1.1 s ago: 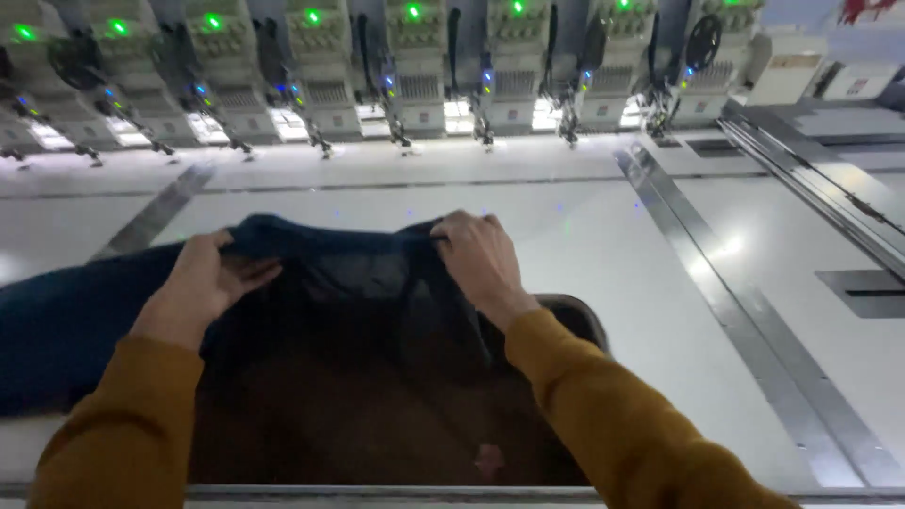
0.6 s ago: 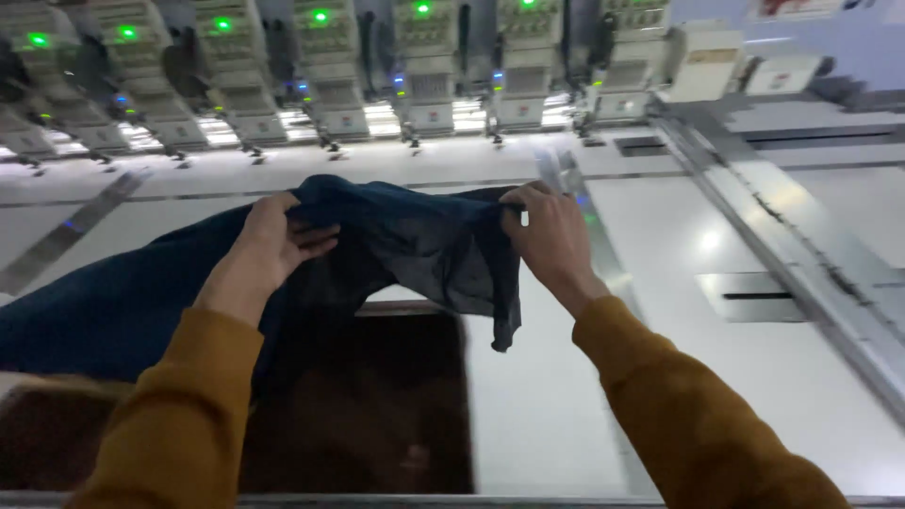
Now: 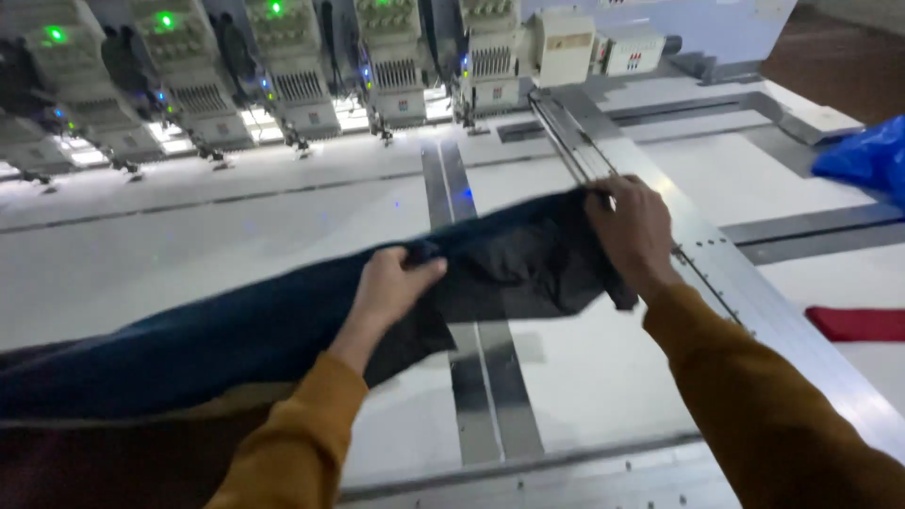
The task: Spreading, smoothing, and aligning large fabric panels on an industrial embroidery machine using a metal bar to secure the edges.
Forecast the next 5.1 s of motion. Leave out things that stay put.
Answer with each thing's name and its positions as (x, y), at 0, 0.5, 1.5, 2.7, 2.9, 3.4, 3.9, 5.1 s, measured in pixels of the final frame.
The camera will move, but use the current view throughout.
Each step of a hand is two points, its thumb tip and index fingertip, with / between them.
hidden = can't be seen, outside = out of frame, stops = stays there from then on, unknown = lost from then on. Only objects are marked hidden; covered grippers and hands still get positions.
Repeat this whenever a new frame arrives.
long blue fabric panel with black end and tan edge: (311, 322) (372, 278) (463, 345) (418, 334) (414, 304) (428, 313) (457, 319) (426, 261)
left hand: (445, 266)/(421, 277) (470, 112)/(458, 137) (488, 343)/(508, 331) (444, 323)/(443, 315) (465, 233)/(462, 217) (545, 322)/(514, 294) (400, 352)/(389, 346) (547, 114)/(523, 143)
right hand: (592, 196)/(588, 188) (647, 321)/(650, 326) (720, 224)/(735, 182) (608, 262)/(605, 273) (606, 280)/(589, 306) (625, 311)/(610, 316) (719, 289)/(702, 296) (567, 407)/(556, 372)

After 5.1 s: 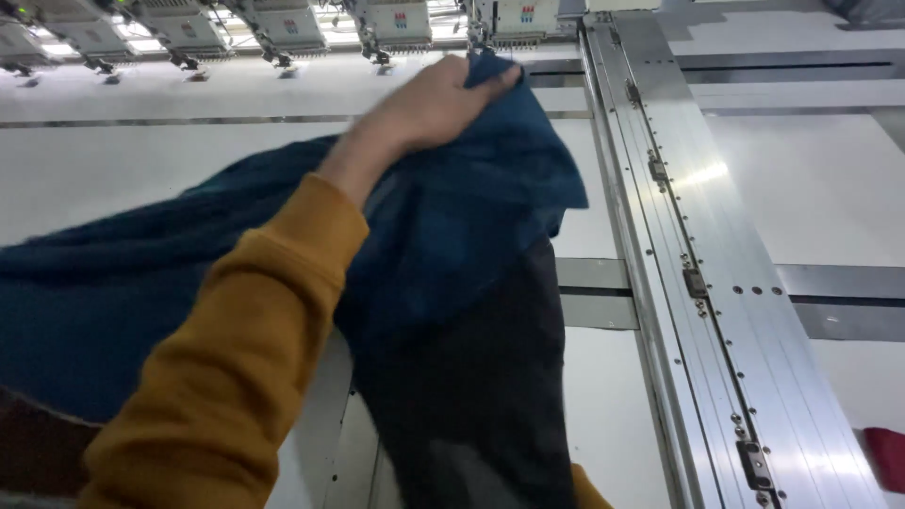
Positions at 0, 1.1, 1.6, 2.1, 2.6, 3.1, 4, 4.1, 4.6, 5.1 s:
long blue fabric panel with black end and tan edge: (361, 247) (398, 313) (385, 342) (374, 337) (379, 342) (333, 384) (404, 269) (413, 262) (426, 337) (429, 350)
left hand: (522, 73)/(487, 113) (453, 375)/(452, 366) (531, 361)/(510, 361) (456, 430)/(453, 399) (467, 384)/(474, 380) (496, 463)/(487, 437) (339, 229)/(356, 204) (403, 327)/(421, 307) (496, 457)/(484, 463) (496, 488)/(486, 481)
right hand: (520, 431)/(525, 383) (765, 230)/(747, 230) (572, 371)/(555, 350) (632, 333)/(614, 333) (630, 373)/(607, 333) (546, 458)/(548, 431) outside (847, 215)/(828, 183) (661, 495)/(654, 429) (632, 480)/(631, 472)

